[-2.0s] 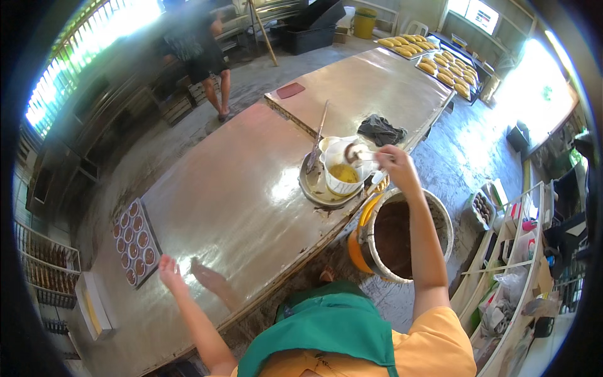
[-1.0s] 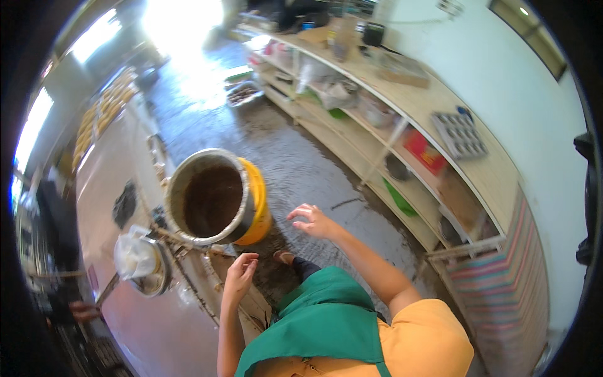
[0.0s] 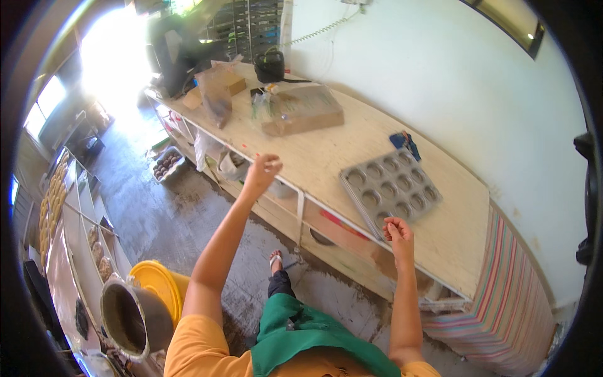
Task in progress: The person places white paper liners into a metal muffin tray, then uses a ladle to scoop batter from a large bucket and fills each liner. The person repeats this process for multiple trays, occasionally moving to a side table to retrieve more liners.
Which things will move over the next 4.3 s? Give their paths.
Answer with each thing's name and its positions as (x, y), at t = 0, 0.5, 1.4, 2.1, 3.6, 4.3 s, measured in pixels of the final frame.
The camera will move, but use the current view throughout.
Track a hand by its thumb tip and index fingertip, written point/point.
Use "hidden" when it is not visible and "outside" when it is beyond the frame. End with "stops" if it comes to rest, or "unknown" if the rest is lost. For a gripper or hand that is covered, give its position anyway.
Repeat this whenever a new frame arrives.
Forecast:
twelve-cup metal muffin tray: (390, 190) (390, 190) (390, 190) (390, 190) (399, 186) (160, 332)
clear plastic bag with cardboard box: (300, 109) (296, 106) (302, 123) (303, 120) (294, 113) (294, 113)
stack of white paper liners: hidden hidden hidden (298, 124) (368, 159) outside
left hand: (280, 166)/(275, 158) (260, 108)/(269, 108) (301, 134)/(306, 130) (290, 129)/(293, 126) (362, 160)/(362, 163) outside
right hand: (390, 225)/(386, 222) (316, 146)/(318, 142) (317, 142)/(334, 138) (317, 133)/(329, 132) (423, 203)/(429, 197) (175, 301)/(165, 283)

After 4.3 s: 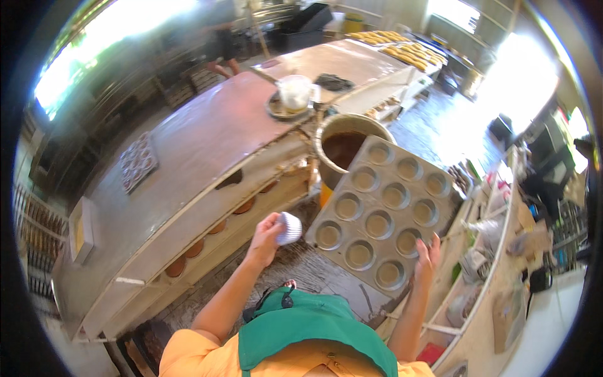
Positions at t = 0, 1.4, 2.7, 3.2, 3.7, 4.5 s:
twelve-cup metal muffin tray: (384, 213) (234, 124) stops
stack of white paper liners: (288, 228) (253, 135) (246, 127) (236, 130) (228, 136) (230, 129)
left hand: (284, 219)/(289, 217) (244, 132)/(250, 130) (234, 125)/(241, 124) (223, 127)/(231, 124) (218, 132)/(224, 131) (221, 130)/(228, 127)
right hand: (420, 243)/(430, 231) (258, 137)/(258, 135) (249, 123)/(250, 124) (253, 119)/(253, 117) (242, 122)/(242, 122) (234, 130)/(234, 131)

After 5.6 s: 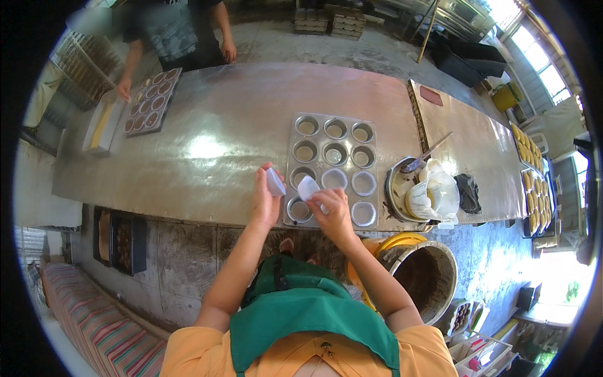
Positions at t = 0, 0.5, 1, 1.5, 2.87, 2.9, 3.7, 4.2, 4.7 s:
stack of white paper liners: (275, 182) (291, 183) (273, 173) (281, 162) (324, 130) (326, 130) (355, 129) (337, 123) (347, 115)
white paper liner: (308, 188) (301, 210) stops
white paper liner: hidden hidden hidden (294, 159) (304, 147) stops
left hand: (260, 169)/(271, 165) (279, 174)/(291, 169) (258, 162)/(272, 158) (268, 154)/(280, 150) (309, 132)/(321, 132) (312, 132)/(324, 132) (339, 129)/(348, 131) (319, 119)/(330, 119) (332, 118)/(342, 118)
right hand: (310, 202)/(311, 196) (295, 192)/(296, 189) (302, 185)/(303, 180) (301, 160)/(298, 162) (325, 150)/(322, 149) (325, 149)/(323, 149) (348, 148)/(345, 148) (359, 137)/(360, 135) (345, 133)/(344, 134)

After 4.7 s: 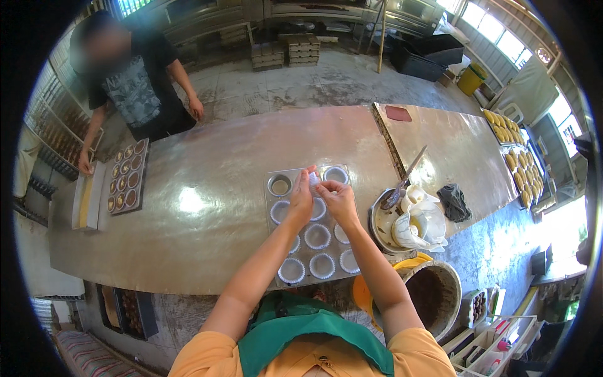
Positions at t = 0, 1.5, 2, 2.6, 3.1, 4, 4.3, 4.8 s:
white plastic measuring scoop: hidden hidden hidden hidden hidden hidden (426, 225) (404, 209)
twelve-cup metal muffin tray: (315, 224) (315, 224) (316, 224) (313, 221) (298, 221) (312, 233) stops
stack of white paper liners: (314, 182) (230, 231) (235, 256) (235, 256) (235, 256) (225, 252) (224, 254) (218, 253)
white paper liner: (350, 261) (350, 261) (350, 261) (350, 261) (354, 220) (354, 204) stops
white paper liner: (342, 233) (342, 233) (342, 233) (342, 233) (326, 205) stops
white paper liner: (321, 266) (321, 266) (321, 266) (321, 266) (341, 239) (356, 232) stops
white paper liner: (291, 270) (291, 270) (291, 270) (291, 270) (329, 266) (356, 262) stops
white paper liner: (294, 243) (294, 243) (294, 243) (294, 243) (299, 251) (328, 262) stops
white paper liner: (280, 212) (280, 212) (280, 212) (280, 212) (270, 234) (299, 264) stops
white paper liner: (317, 208) (317, 208) (317, 208) (317, 208) (287, 212) (298, 234) stops
white paper liner: (341, 204) (341, 204) (341, 204) (341, 204) (301, 191) (297, 203) stops
white paper liner: (335, 176) (335, 176) (335, 176) (335, 176) (276, 178) (268, 203) stops
white paper liner: hidden (310, 180) (310, 180) (310, 180) (260, 196) (268, 233) stops
white paper liner: hidden (279, 184) (281, 183) (281, 183) (240, 214) (267, 265) stops
left hand: (302, 172)/(313, 168) (231, 224)/(229, 219) (273, 204)/(272, 191) (286, 173)/(285, 164) (234, 200)/(236, 201) (224, 256)/(222, 237) (225, 249)/(218, 223) (387, 252)/(391, 242)
right hand: (318, 186)/(317, 186) (287, 189)/(286, 186) (373, 264)/(376, 258) (342, 281)/(337, 277) (355, 244)/(349, 239) (408, 268)/(408, 262) (430, 231)/(431, 225) (409, 229)/(408, 225)

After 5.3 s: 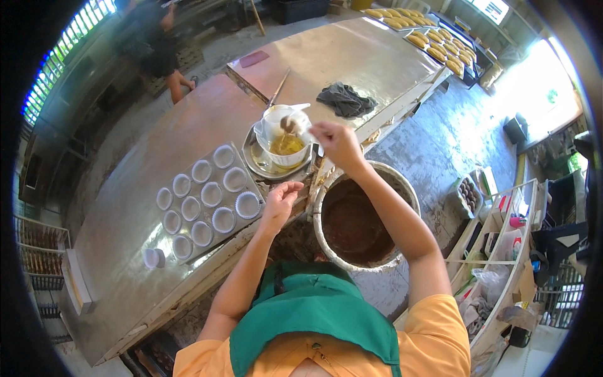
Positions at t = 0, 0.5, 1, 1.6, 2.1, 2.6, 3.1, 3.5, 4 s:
white plastic measuring scoop: (296, 123) (352, 208) (328, 239) (329, 236) (342, 210) (253, 194) (249, 197) (258, 192) (281, 187)
left hand: (296, 193)/(301, 186) (313, 230)/(316, 230) (312, 230)/(316, 229) (312, 229)/(316, 228) (296, 235)/(298, 231) (250, 227)/(247, 221) (249, 218)/(248, 214) (248, 220)/(248, 215) (249, 231)/(249, 227)
right hand: (315, 132)/(312, 130) (358, 207)/(360, 208) (332, 242)/(331, 243) (341, 233)/(339, 239) (365, 209)/(363, 214) (272, 201)/(272, 198) (268, 212)/(264, 207) (273, 203)/(273, 201) (306, 193)/(312, 203)

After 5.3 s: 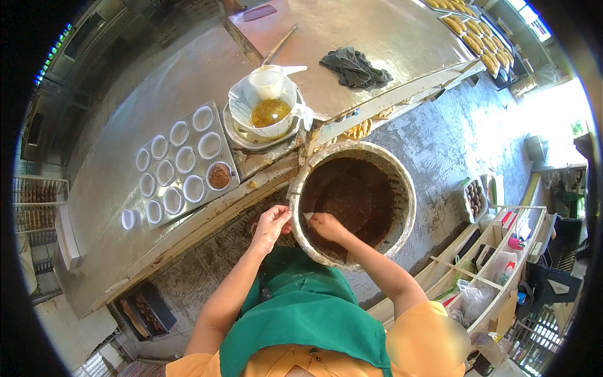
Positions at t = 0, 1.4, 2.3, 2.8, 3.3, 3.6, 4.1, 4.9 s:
white plastic measuring scoop: (307, 218) (204, 138) (222, 130) (332, 142) (333, 183) (318, 229) (308, 219) (218, 119)
left hand: (290, 212)/(291, 212) (198, 192)/(203, 187) (198, 190)/(203, 186) (264, 210)/(270, 205) (290, 215)/(294, 219) (290, 214)/(293, 218) (291, 213)/(291, 214) (236, 207)/(243, 203)
right hand: (310, 221)/(312, 222) (217, 151)/(217, 150) (244, 141)/(240, 142) (356, 169)/(349, 174) (332, 193)/(333, 193) (324, 224)/(326, 228) (317, 221)/(316, 225) (253, 121)/(246, 126)

